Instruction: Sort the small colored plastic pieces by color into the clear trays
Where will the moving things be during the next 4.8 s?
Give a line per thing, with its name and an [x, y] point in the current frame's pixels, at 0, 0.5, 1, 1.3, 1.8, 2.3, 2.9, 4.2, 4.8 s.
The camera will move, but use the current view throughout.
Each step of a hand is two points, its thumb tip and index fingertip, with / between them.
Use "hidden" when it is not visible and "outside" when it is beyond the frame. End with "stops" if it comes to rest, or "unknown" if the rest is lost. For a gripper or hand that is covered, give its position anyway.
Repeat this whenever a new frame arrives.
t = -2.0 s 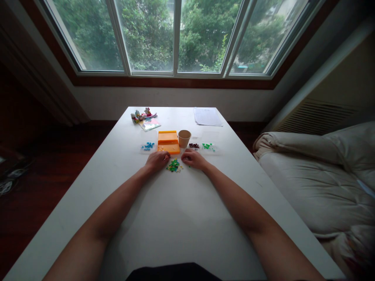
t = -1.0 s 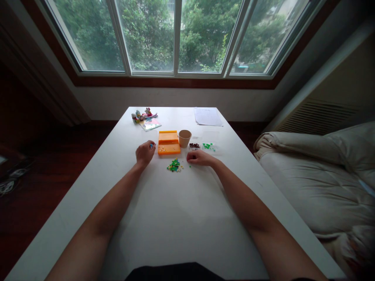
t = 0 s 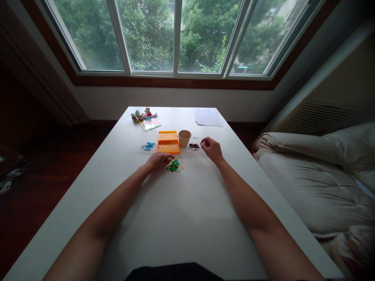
left hand: [170, 160]/[174, 159] [172, 162]/[177, 160] [171, 160]/[175, 158] [171, 161]/[175, 162] [171, 165]/[174, 163] [173, 166]/[175, 165] [172, 164]/[174, 164] [159, 148]/[160, 147] [175, 160]/[177, 159]
right hand: [202, 145]/[202, 144] [211, 143]/[209, 143] [189, 154]/[187, 154] [189, 154]/[187, 154] [189, 154]/[188, 154] [189, 154]/[188, 155] [189, 154]/[188, 155] [185, 162]/[184, 162] [182, 159]/[184, 160]

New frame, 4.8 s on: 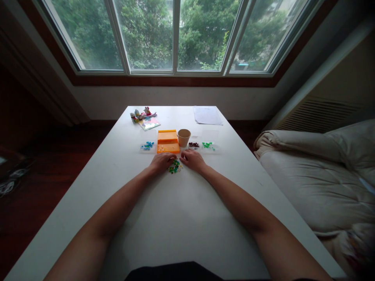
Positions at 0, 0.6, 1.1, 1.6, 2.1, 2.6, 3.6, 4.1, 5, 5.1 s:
left hand: [173, 159]/[177, 159] [171, 158]/[174, 158] [172, 159]/[173, 159] [174, 157]/[174, 158] [174, 159]/[176, 159] [173, 158]/[174, 159] [161, 147]/[163, 144] [170, 153]/[172, 153] [174, 159]/[175, 159] [173, 159]/[175, 159]

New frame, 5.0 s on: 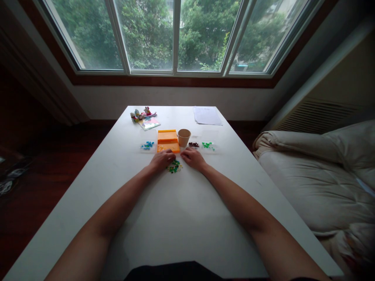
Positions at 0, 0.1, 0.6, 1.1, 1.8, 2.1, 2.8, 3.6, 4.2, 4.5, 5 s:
left hand: [174, 158]/[175, 159] [174, 159]/[175, 159] [166, 148]/[168, 148] [172, 157]/[176, 157] [172, 158]/[173, 160] [171, 157]/[172, 158] [144, 141]/[144, 140] [147, 146]/[150, 146] [147, 144]/[151, 144] [146, 144]/[151, 142] [147, 142]/[146, 140]

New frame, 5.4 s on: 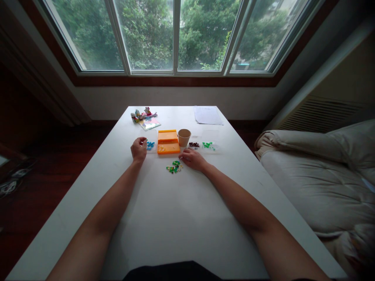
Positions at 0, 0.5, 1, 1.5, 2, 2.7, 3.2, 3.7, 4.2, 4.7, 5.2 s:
small green plastic piece: [180, 159] [180, 156] [178, 155] [194, 143] [204, 142] hidden hidden hidden hidden hidden hidden
small green plastic piece: hidden hidden hidden hidden hidden hidden hidden [178, 159] [178, 159] [206, 144] hidden
left hand: [145, 141]/[146, 139] [168, 149]/[169, 148] [177, 156]/[177, 155] [174, 158]/[177, 158] [173, 160]/[175, 160] [173, 161]/[175, 160] [171, 160]/[174, 158] [172, 158]/[173, 159] [172, 159]/[172, 159] [173, 161]/[174, 161] [155, 146]/[156, 145]
right hand: [182, 159]/[180, 159] [182, 156]/[180, 157] [180, 157]/[180, 157] [196, 144]/[196, 146] [205, 140]/[204, 142] [182, 160]/[179, 162] [183, 158]/[178, 157] [178, 160]/[177, 159] [179, 159]/[179, 160] [203, 141]/[202, 141] [205, 141]/[203, 140]

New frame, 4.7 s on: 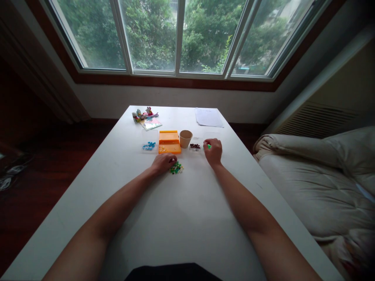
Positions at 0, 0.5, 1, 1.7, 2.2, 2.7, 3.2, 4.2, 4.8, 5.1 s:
small green plastic piece: hidden hidden hidden [178, 162] [180, 161] [189, 150] hidden hidden hidden hidden
left hand: [175, 162]/[176, 162] [158, 146]/[159, 146] [151, 144]/[151, 143] [164, 152]/[166, 151] [167, 154]/[170, 153] [172, 162]/[174, 163] [173, 163]/[173, 163] [170, 161]/[171, 161] stops
right hand: [206, 143]/[205, 143] [208, 143]/[206, 142] [183, 159]/[180, 159] [180, 163]/[178, 163] [181, 161]/[181, 163] [191, 152]/[189, 153] [217, 142]/[215, 141] [183, 168]/[183, 169] [181, 168]/[180, 168] [182, 165]/[181, 166]

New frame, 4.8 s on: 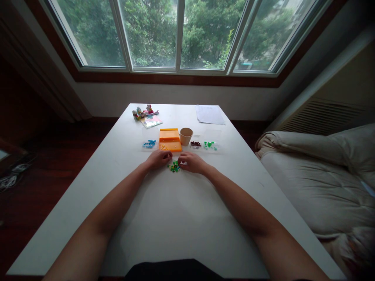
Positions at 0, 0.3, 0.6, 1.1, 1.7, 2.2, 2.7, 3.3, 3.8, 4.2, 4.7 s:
small green plastic piece: [179, 162] [179, 162] [189, 146] [204, 141] hidden hidden hidden hidden hidden hidden hidden
right hand: [181, 166]/[180, 165] [182, 163]/[181, 164] [191, 149]/[190, 149] [205, 140]/[204, 142] [175, 171]/[174, 171] [174, 171]/[173, 170] [174, 170]/[172, 171] [201, 142]/[199, 141] [180, 159]/[178, 159] [175, 166]/[174, 166] [177, 162]/[176, 163]

